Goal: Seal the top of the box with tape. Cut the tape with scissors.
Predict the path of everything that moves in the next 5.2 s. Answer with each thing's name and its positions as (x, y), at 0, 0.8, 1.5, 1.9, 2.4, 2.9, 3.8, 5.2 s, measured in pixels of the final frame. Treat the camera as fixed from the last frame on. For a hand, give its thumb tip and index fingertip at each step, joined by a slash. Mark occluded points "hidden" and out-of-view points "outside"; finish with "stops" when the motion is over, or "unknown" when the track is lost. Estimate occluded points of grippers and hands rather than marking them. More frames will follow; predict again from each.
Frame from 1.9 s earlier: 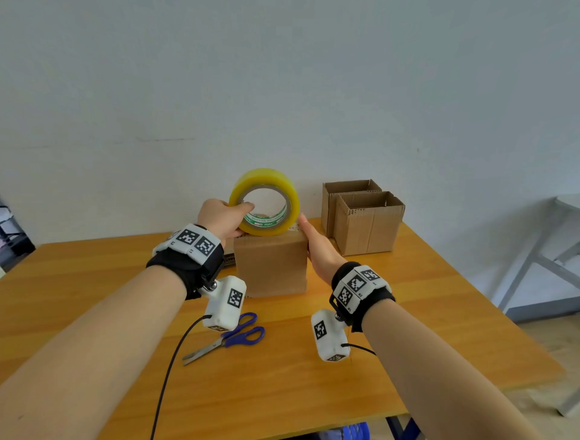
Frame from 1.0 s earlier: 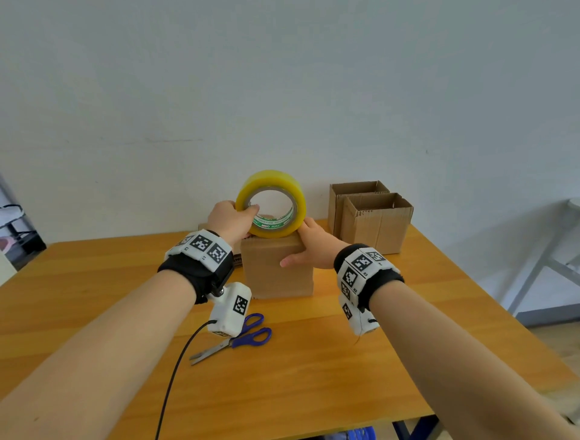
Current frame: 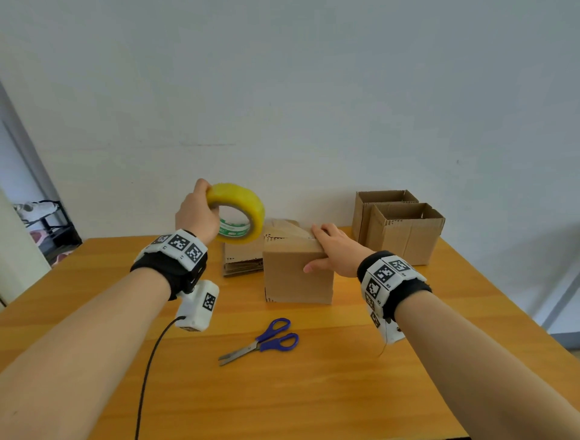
yellow packing tape roll: (235, 213) (233, 240) (235, 253) (228, 262) (223, 278) (232, 289) stops
blue-handled scissors: (259, 343) (259, 343) (259, 343) (259, 343) (259, 343) (259, 343) (262, 344) (281, 264)
small cardboard box: (298, 265) (298, 265) (306, 269) (307, 269) (306, 265) (300, 271) (288, 275) (288, 275)
left hand: (212, 202)/(212, 196) (211, 233)/(210, 224) (241, 248)/(238, 227) (235, 255)/(237, 233) (246, 260)/(237, 250) (251, 266)/(254, 250) (249, 269)/(250, 252) (257, 267)/(248, 253)
right hand: (301, 268)/(310, 226) (297, 267)/(312, 217) (259, 264)/(262, 225) (265, 262)/(264, 226) (274, 260)/(269, 225) (279, 259)/(280, 233) (286, 337)/(285, 327) (280, 264)/(288, 284)

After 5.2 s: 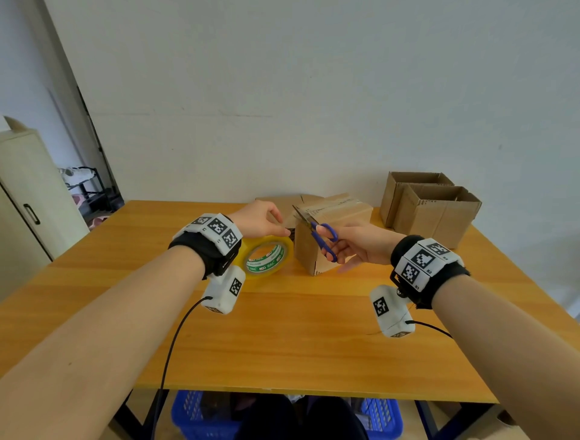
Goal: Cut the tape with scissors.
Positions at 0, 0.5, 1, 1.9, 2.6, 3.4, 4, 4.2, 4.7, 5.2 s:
yellow packing tape roll: (266, 255) (267, 254) (266, 255) (260, 256) (249, 262) (252, 254) (251, 251) (252, 251) (254, 257) (245, 265)
blue-handled scissors: (316, 230) (318, 232) (321, 234) (321, 234) (317, 245) (315, 252) (315, 282) (316, 287) (304, 294) (301, 292)
left hand: (291, 234)/(282, 221) (300, 229)/(290, 218) (293, 236)/(296, 212) (279, 241)/(289, 219) (264, 253)/(282, 243) (266, 250)/(276, 239) (271, 233)/(271, 232) (272, 233)/(271, 232) (268, 249)/(278, 244) (267, 248)/(273, 239)
right hand: (317, 229)/(320, 251) (321, 231)/(322, 252) (324, 227)/(323, 253) (325, 232)/(328, 249) (309, 250)/(320, 264) (305, 263)/(328, 268) (309, 294)/(336, 290) (323, 303)/(340, 287) (313, 286)/(315, 281) (270, 239)/(272, 239)

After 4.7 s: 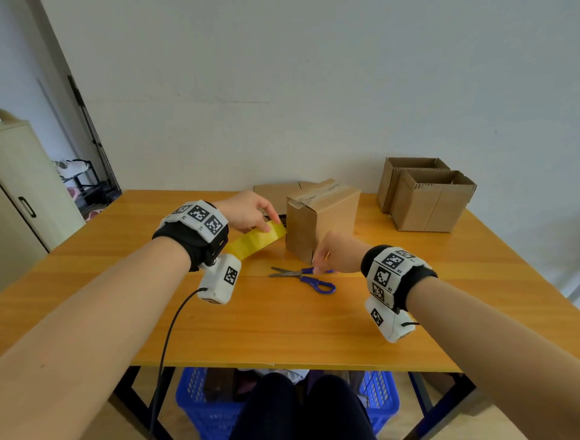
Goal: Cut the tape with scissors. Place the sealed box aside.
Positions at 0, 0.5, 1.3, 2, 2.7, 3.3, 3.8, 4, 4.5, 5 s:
yellow packing tape roll: (255, 240) (246, 248) (242, 248) (238, 248) (243, 258) (253, 252) stops
left hand: (268, 232)/(278, 227) (268, 231)/(273, 222) (262, 247)/(259, 221) (250, 260)/(251, 229) (271, 256)/(263, 226) (300, 218)/(304, 190) (297, 215)/(301, 188) (297, 215)/(299, 185) (308, 217)/(292, 184) (299, 187)/(302, 208)
right hand: (313, 268)/(315, 263) (271, 223)/(272, 223) (267, 223)/(267, 224) (265, 243)/(281, 226) (327, 212)/(318, 196) (303, 219)/(308, 186) (306, 214)/(312, 186) (315, 211)/(326, 185) (320, 209)/(337, 194) (341, 190)/(339, 213)

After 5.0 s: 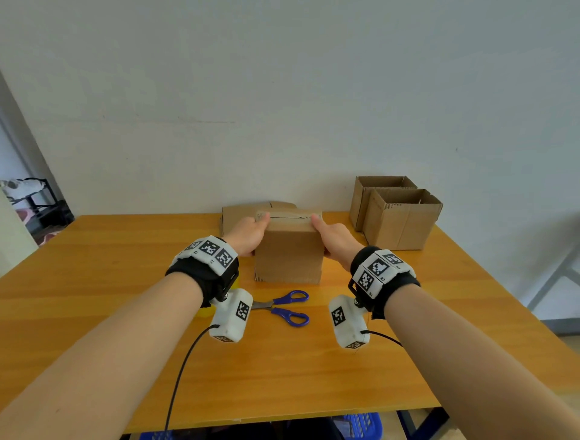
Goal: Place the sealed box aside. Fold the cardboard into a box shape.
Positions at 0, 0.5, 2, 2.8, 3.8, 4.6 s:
small cardboard box: (289, 247) (292, 244) (405, 249) (413, 245) (418, 240) (418, 240)
foldable cardboard box blank: (252, 212) (252, 212) (252, 212) (252, 212) (264, 222) (266, 211)
left hand: (267, 211)/(271, 233) (259, 213)/(259, 222) (382, 217)/(384, 222) (381, 211)/(376, 210) (219, 217)/(219, 219) (232, 222)/(230, 212)
right hand: (311, 213)/(310, 237) (317, 208)/(317, 223) (444, 229)/(441, 230) (443, 218)/(462, 211) (287, 215)/(303, 212) (285, 216)/(306, 203)

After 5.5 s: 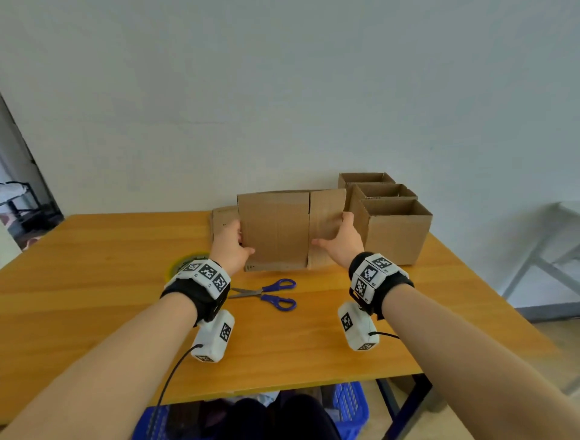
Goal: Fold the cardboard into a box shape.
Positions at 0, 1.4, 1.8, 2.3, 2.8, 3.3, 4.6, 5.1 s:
left hand: (256, 250)/(248, 228) (250, 205)/(265, 216) (251, 206)/(264, 210) (261, 218)/(254, 203) (264, 227)/(250, 203) (260, 225)/(249, 196) (264, 219)/(263, 211) (262, 217)/(249, 187)
right hand: (314, 239)/(342, 213) (324, 198)/(321, 212) (325, 206)/(307, 210) (315, 209)/(314, 205) (308, 225)/(311, 210) (305, 212)/(310, 204) (309, 220)/(303, 216) (307, 222)/(321, 197)

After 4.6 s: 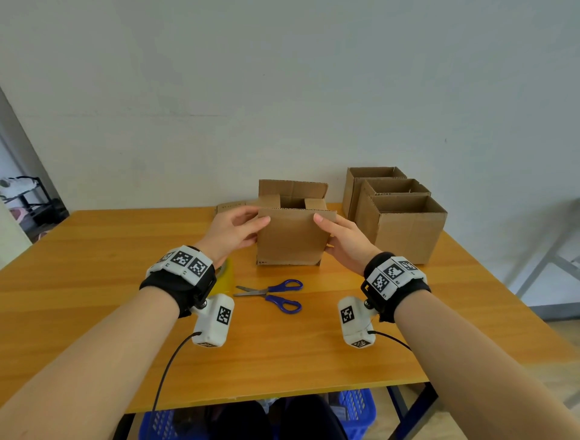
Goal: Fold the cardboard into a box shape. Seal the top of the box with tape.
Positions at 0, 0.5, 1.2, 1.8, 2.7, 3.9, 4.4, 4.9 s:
yellow packing tape roll: (219, 277) (219, 277) (219, 277) (219, 277) (204, 280) (268, 202) (271, 200) (273, 199)
foldable cardboard box blank: (292, 227) (291, 226) (289, 233) (285, 238) (282, 241) (287, 241) stops
left hand: (268, 217)/(268, 209) (267, 215)/(253, 184) (276, 239)/(276, 206) (272, 228)/(274, 203) (213, 290)/(231, 259) (274, 217)/(282, 191) (278, 212)/(284, 187) (282, 208)/(284, 185)
right hand: (316, 218)/(309, 214) (314, 221)/(328, 194) (309, 216)/(309, 202) (278, 234)/(278, 200) (277, 230)/(276, 205) (286, 203)/(285, 203) (289, 203)/(295, 192) (291, 196)/(289, 199)

